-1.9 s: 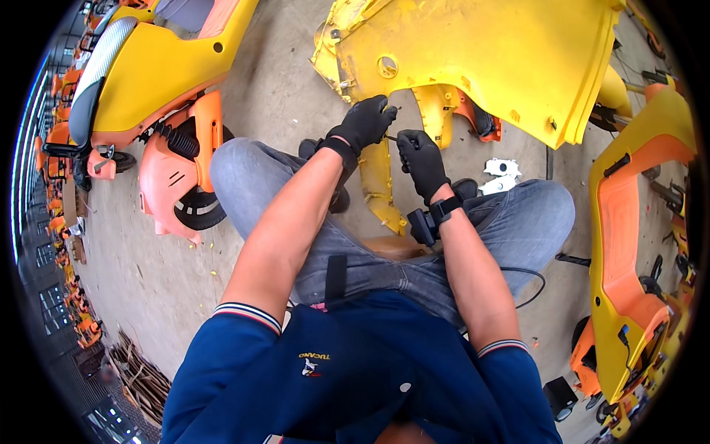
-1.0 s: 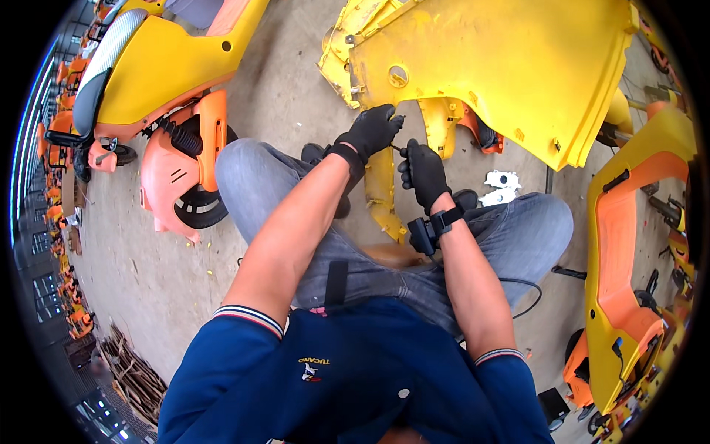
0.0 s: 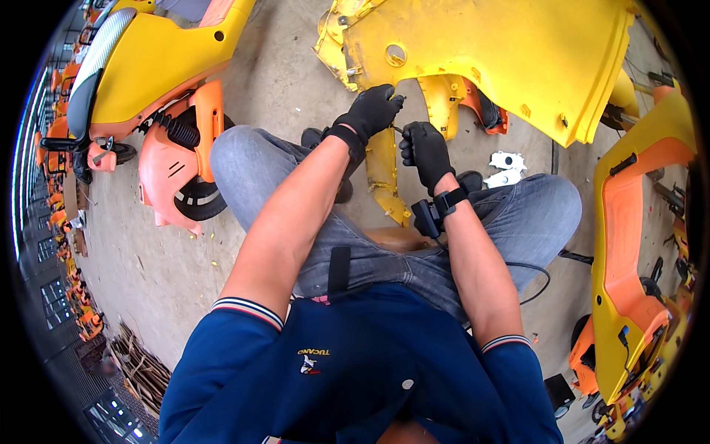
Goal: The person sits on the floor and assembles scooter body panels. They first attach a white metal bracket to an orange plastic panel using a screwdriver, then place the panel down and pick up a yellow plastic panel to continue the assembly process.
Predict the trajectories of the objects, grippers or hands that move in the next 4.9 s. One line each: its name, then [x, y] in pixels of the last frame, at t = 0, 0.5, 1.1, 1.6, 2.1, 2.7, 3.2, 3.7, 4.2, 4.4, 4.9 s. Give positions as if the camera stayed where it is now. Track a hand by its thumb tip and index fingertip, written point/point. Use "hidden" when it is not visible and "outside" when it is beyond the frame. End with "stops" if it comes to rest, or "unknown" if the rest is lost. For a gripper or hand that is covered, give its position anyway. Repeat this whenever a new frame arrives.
small screwdriver: [402, 131] [402, 131] [403, 131] [403, 131] [404, 132] [405, 133] [403, 133] [404, 133] [415, 122] [415, 124] [414, 129]

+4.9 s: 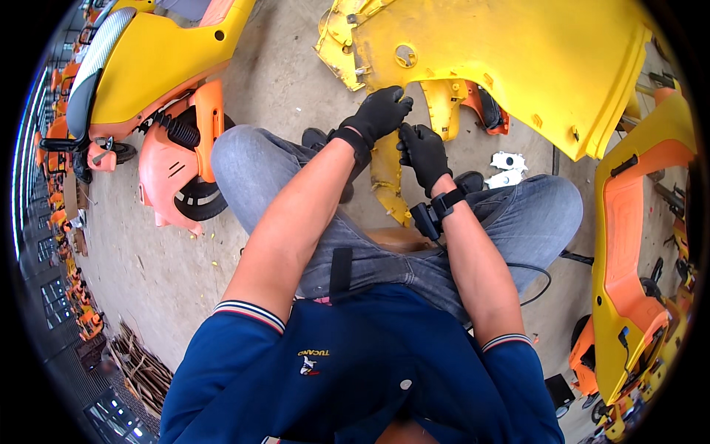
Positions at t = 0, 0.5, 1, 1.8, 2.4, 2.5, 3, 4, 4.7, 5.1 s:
large yellow side panel with round hole: [509, 44] [514, 41] [513, 39] [509, 38] [509, 42] [509, 41] [508, 39] [494, 26] [511, 42] [509, 37]
right hand: [403, 126]/[401, 140] [404, 127]/[404, 141] [403, 131]/[405, 136] [399, 133]/[406, 133] [426, 130]/[426, 139] [429, 150]/[431, 157] [432, 134]/[435, 133] [395, 147]/[403, 143] [398, 148]/[403, 138] [414, 129]/[410, 121]

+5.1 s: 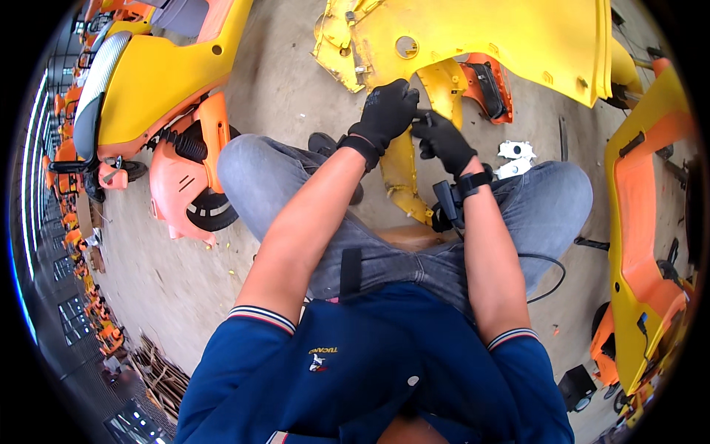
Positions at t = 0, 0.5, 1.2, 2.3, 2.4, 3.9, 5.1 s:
large yellow side panel with round hole: [499, 22] [528, 36] [532, 33] [528, 33] [526, 34] [549, 43] [546, 45]
narrow curved yellow panel: [398, 169] [407, 175] [386, 135] [401, 159] [400, 160] [411, 150] [411, 144]
left hand: [417, 93]/[406, 98] [437, 102]/[433, 103] [398, 107]/[400, 95] [426, 142]/[436, 121] [426, 146]/[436, 124] [419, 101]/[417, 95] [400, 93]/[396, 92]
right hand: [414, 125]/[410, 117] [415, 75]/[427, 99] [446, 82]/[432, 53] [460, 86]/[445, 67] [460, 88]/[445, 69] [467, 70]/[449, 57] [469, 88]/[446, 57]

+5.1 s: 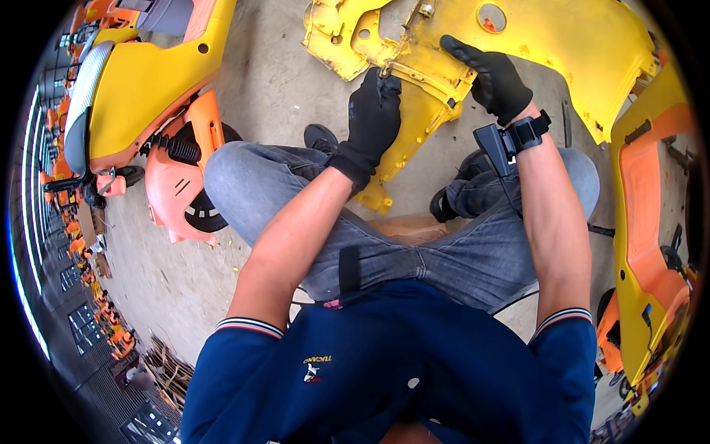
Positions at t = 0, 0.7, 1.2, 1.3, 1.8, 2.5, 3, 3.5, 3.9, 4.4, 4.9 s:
large yellow side panel with round hole: [549, 29] [551, 28] [552, 30] [551, 31] [538, 24] [532, 22] [539, 22] [529, 18] [530, 19] [519, 11] [510, 8]
narrow curved yellow panel: [408, 135] [407, 137] [407, 136] [409, 137] [400, 153] [410, 144] [418, 136] [410, 153] [407, 148] [404, 163] [400, 168]
left hand: [394, 82]/[390, 81] [395, 77]/[390, 84] [399, 80]/[396, 82] [401, 84]/[400, 85] [423, 122]/[420, 113] [422, 117]/[417, 110] [423, 111]/[419, 103] [424, 117]/[420, 112] [423, 123]/[427, 115] [433, 144]/[443, 121] [440, 149]/[450, 119]
right hand: [468, 74]/[442, 42] [466, 69]/[443, 40] [466, 71]/[444, 43] [465, 73]/[446, 46] [464, 77]/[440, 50] [454, 62]/[444, 47] [445, 50]/[438, 44] [451, 70]/[441, 44] [461, 78]/[443, 48] [454, 60]/[442, 46] [452, 54]/[441, 50]

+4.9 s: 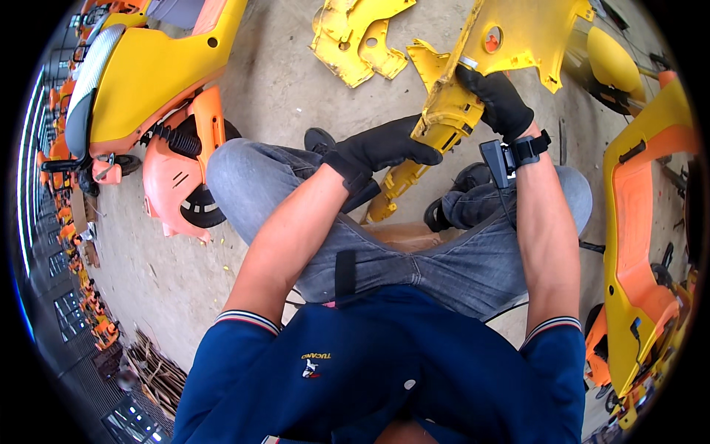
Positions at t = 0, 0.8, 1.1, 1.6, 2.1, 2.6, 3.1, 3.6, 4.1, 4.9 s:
large yellow side panel with round hole: [519, 29] [509, 30] [495, 31] [485, 24] [472, 17] [477, 39] [466, 42] [468, 43] [461, 42] [464, 37]
narrow curved yellow panel: [403, 175] [407, 180] [398, 185] [390, 194] [376, 202] [377, 209] stops
left hand: [443, 159]/[453, 132] [449, 161]/[462, 129] [451, 159]/[459, 114] [454, 145]/[446, 89] [442, 119]/[435, 83] [451, 123]/[438, 91] [440, 121]/[424, 88] [432, 120]/[425, 95] [427, 120]/[422, 97] [433, 117]/[426, 95]
right hand: [460, 69]/[450, 64] [459, 67]/[444, 71] [456, 71]/[455, 79] [462, 70]/[455, 69] [522, 41]/[498, 42] [462, 67]/[452, 64] [444, 67]/[435, 63] [438, 77]/[433, 71] [430, 79]/[428, 71] [423, 89]/[417, 80]

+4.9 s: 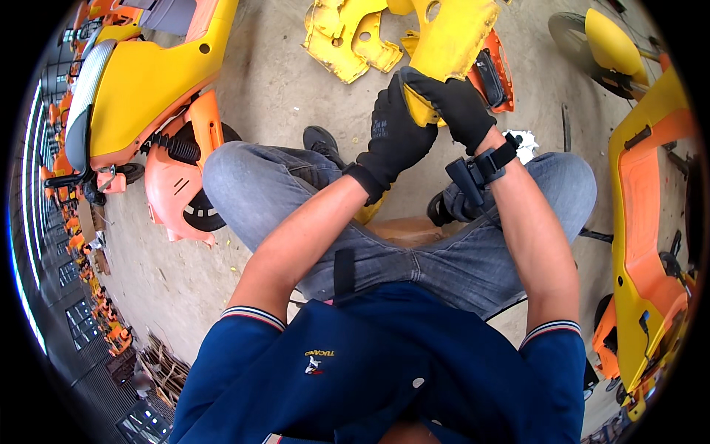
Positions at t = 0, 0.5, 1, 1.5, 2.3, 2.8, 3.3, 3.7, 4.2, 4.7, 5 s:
large yellow side panel with round hole: [453, 24] [453, 25] [461, 20] [470, 7] [488, 16] outside [361, 13] [355, 0] outside [353, 12] [353, 12]
narrow curved yellow panel: [373, 209] [382, 195] [386, 177] [404, 128] [403, 110] [377, 89] [369, 96] [368, 101] [366, 102] [381, 96] [370, 85]
left hand: [427, 109]/[418, 86] [426, 120]/[424, 83] [429, 124]/[420, 64] [401, 93]/[392, 59] [399, 117]/[393, 126] [382, 105]/[382, 111] [382, 116]/[381, 122] [379, 120]/[381, 125] [378, 120]/[381, 124] [378, 111]/[377, 119] [369, 100]/[367, 107]
right hand: [412, 81]/[407, 72] [421, 80]/[416, 74] [454, 68]/[440, 55] [458, 61]/[447, 60] [462, 69]/[461, 70] [443, 85]/[447, 72] [410, 93]/[409, 81] [372, 82]/[384, 59] [363, 68]/[373, 64] [414, 75]/[414, 84] [470, 114]/[472, 114]

